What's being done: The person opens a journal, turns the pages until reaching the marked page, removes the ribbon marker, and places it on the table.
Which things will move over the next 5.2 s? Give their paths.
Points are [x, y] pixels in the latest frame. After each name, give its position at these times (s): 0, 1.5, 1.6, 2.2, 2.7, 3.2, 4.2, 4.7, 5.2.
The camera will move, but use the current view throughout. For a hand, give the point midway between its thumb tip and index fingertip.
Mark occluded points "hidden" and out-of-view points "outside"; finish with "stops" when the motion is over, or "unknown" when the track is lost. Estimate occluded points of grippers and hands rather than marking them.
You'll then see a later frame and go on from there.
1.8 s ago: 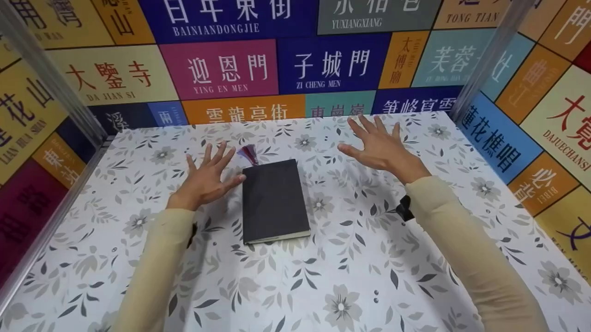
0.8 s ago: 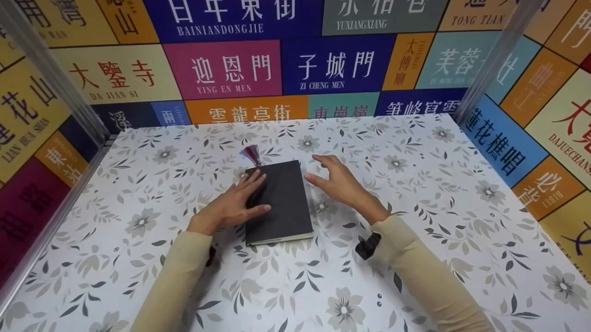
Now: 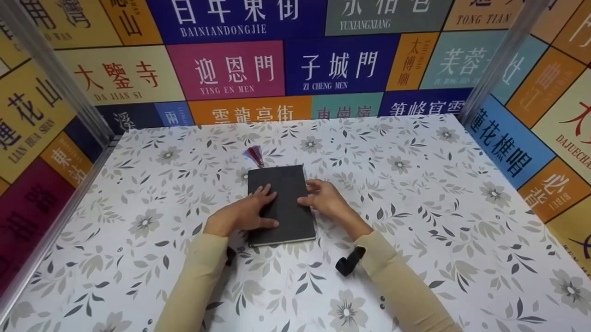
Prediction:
black hardcover journal: [281, 205] [280, 201] [279, 202] [274, 201] [274, 202] [267, 203] [249, 204] stops
left hand: [284, 203] [290, 187] [289, 184] [277, 162] [267, 159] [254, 161] [216, 198] [257, 200] unknown
right hand: [307, 186] [308, 175] [307, 174] [286, 186] [276, 198] [276, 228] [274, 227] [274, 227] [291, 225]

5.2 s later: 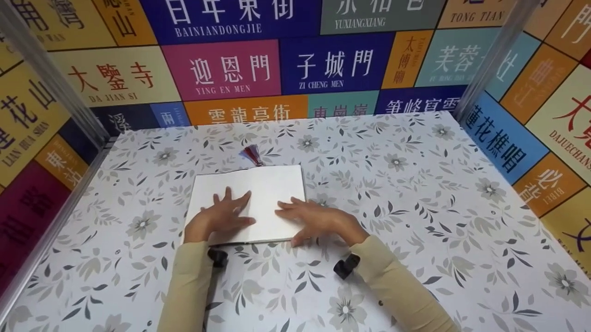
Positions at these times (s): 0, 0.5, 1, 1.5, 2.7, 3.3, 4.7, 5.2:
right hand: [290, 223] [293, 222] [292, 220] [296, 219] [304, 178] [301, 184] [260, 187] [239, 214]

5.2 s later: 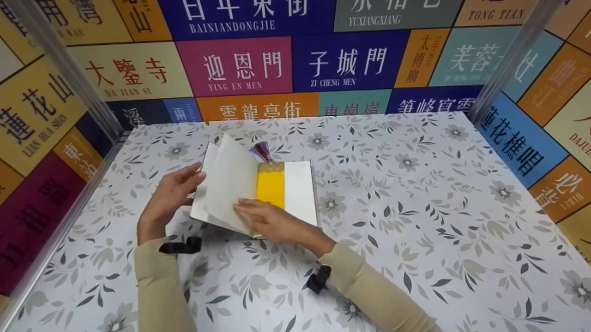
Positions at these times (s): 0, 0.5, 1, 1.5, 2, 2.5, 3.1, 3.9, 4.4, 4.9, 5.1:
yellow bookmark with blue tassel: [271, 194] [271, 194] [271, 194] [271, 194] [271, 194] [271, 198] [278, 201] [299, 166] [346, 128] [354, 164] [355, 174]
left hand: [211, 164] [214, 167] [231, 195] [235, 202] [246, 202] [257, 202] [261, 202] [266, 202] stops
right hand: [248, 210] [245, 221] [252, 225] [252, 226] [272, 194] [283, 193] [290, 204] [315, 158] [363, 125] [370, 159] [370, 168]

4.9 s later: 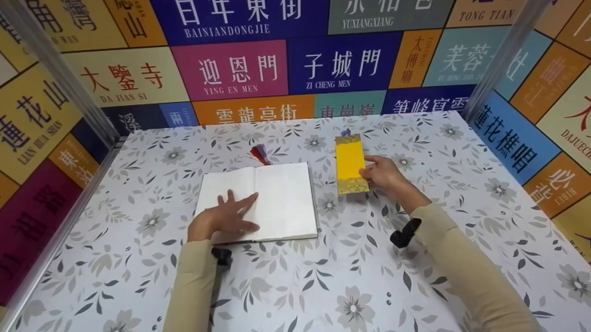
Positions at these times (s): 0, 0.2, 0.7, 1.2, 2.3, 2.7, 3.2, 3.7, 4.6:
yellow bookmark with blue tassel: [351, 164] [353, 175] [352, 185] stops
right hand: [366, 159] [367, 168] [367, 182] [367, 188] [302, 201] [290, 219] [290, 222] [293, 215] [312, 168]

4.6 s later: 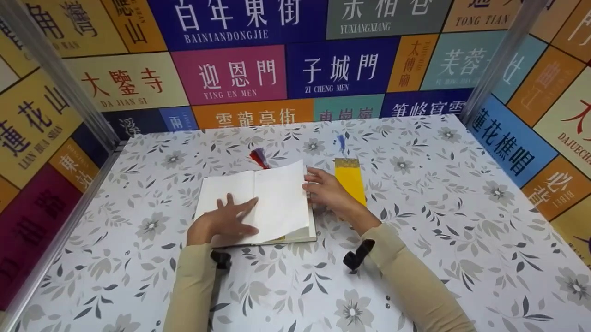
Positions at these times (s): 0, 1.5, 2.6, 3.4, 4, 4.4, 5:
yellow bookmark with red tassel: [278, 240] [278, 240] [278, 240] [278, 240] [278, 240] [268, 205] [267, 204]
right hand: [310, 172] [278, 172] [259, 214] [260, 211] [271, 194] [284, 193] [282, 201]

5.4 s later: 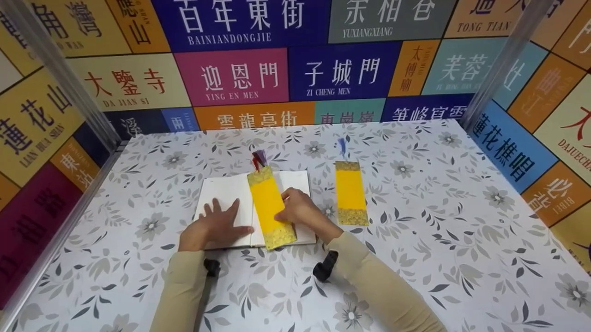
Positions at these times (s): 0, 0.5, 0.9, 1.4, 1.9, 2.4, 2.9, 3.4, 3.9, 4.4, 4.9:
yellow bookmark with red tassel: [272, 207] [285, 202] [315, 182] [356, 157] [382, 140] [379, 162] [379, 183] [378, 190] stops
right hand: [284, 204] [298, 194] [327, 174] [371, 150] [397, 135] [395, 157] [394, 179] [392, 187] [391, 191] [369, 183] [329, 183]

